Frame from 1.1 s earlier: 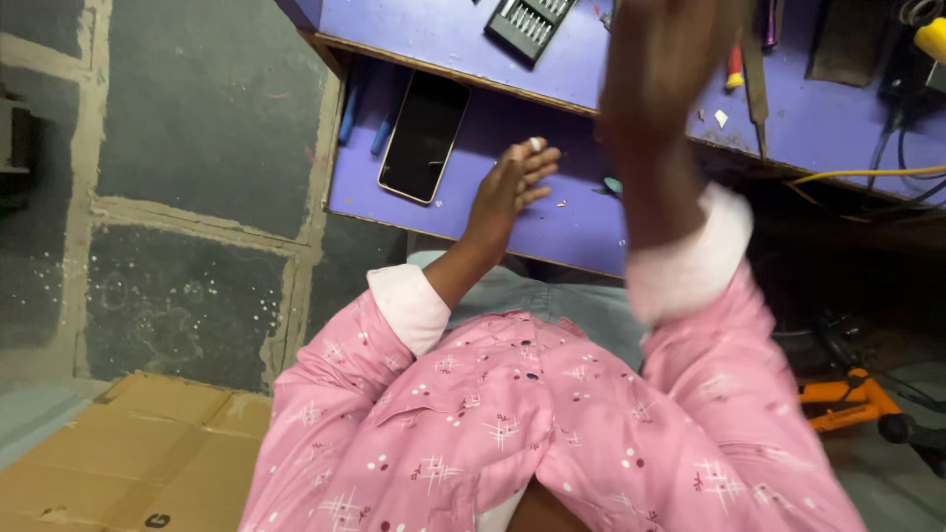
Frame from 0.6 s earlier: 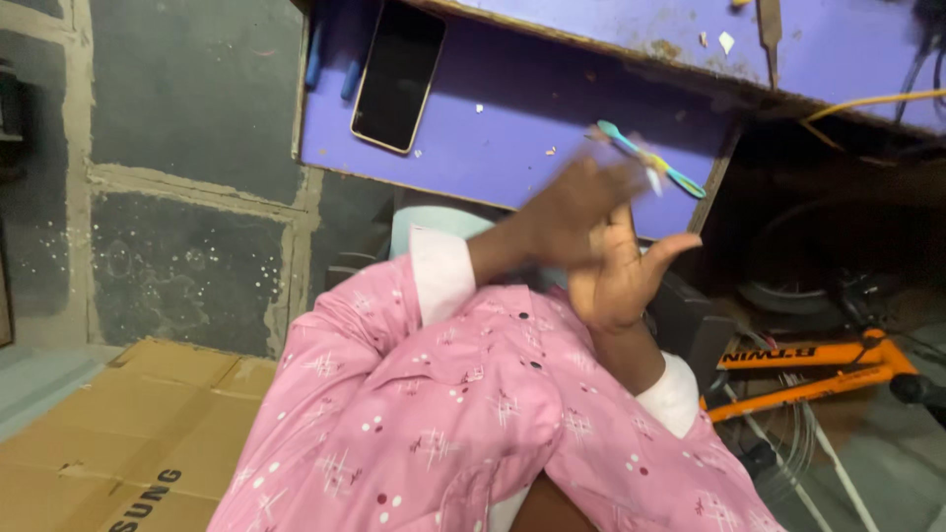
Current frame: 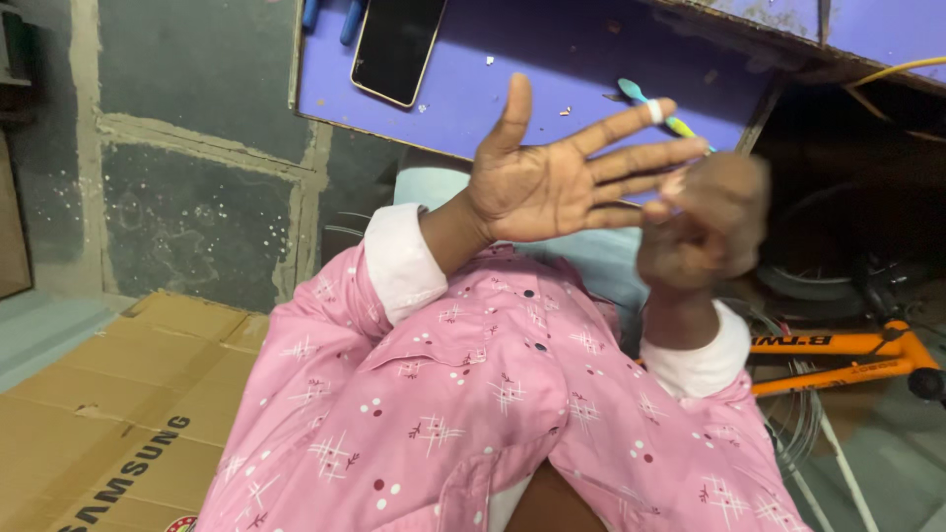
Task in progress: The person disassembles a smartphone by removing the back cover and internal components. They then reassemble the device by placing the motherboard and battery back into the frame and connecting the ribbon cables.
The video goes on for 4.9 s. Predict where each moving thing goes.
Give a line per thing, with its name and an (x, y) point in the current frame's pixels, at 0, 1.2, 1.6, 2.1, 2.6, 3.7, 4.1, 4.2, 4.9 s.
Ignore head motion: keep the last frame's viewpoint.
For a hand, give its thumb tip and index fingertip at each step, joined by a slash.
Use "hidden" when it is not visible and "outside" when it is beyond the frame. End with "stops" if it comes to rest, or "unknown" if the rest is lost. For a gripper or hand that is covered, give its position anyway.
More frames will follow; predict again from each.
light blue and green toothbrush: (674, 124) (670, 117) (673, 105) (514, 120) (523, 107) (548, 123) stops
small dark metal blade: (612, 98) (612, 98) (612, 98) (612, 98) (621, 80) (659, 60) (663, 56) (663, 56) (644, 71)
left hand: (512, 69)/(666, 107) (568, 97)/(550, 75) (498, 33)/(488, 38) (534, 100)/(547, 116) (556, 99)/(554, 95) (579, 120)/(576, 122) (579, 122)/(578, 124) (578, 123)/(577, 125) (579, 133)/(577, 129)
right hand: (653, 203)/(679, 178) (654, 142)/(683, 105) (662, 119)/(684, 100) (597, 106)/(608, 88) (609, 93)/(623, 86) (631, 92)/(644, 98) (630, 90)/(645, 88) (632, 88)/(646, 86) (630, 92)/(642, 95)

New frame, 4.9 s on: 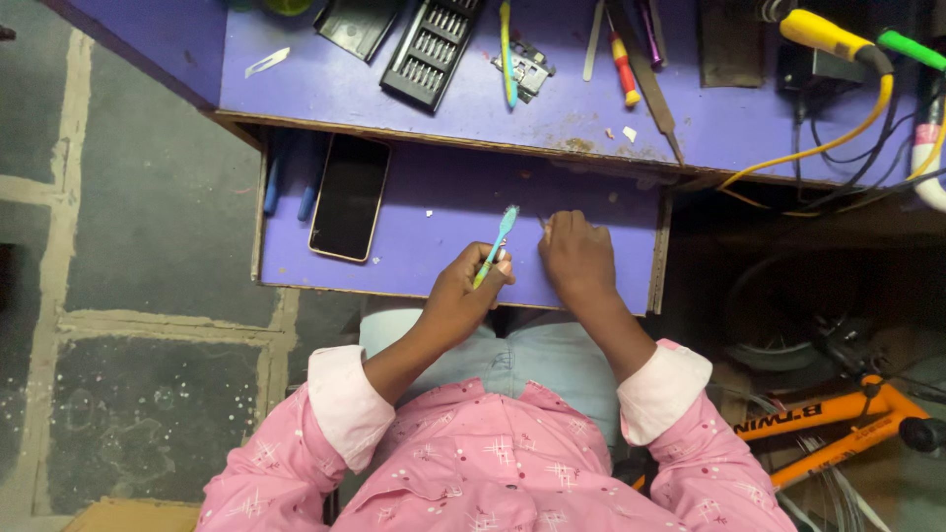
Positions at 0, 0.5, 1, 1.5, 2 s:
left hand: (508, 268)/(508, 264) (505, 266)/(505, 264) (499, 263)/(501, 261) (487, 262)/(499, 240) (506, 260)/(503, 227)
right hand: (545, 228)/(556, 229) (538, 236)/(549, 232) (534, 240)/(545, 234) (578, 214)/(580, 205) (704, 45)/(706, 63)

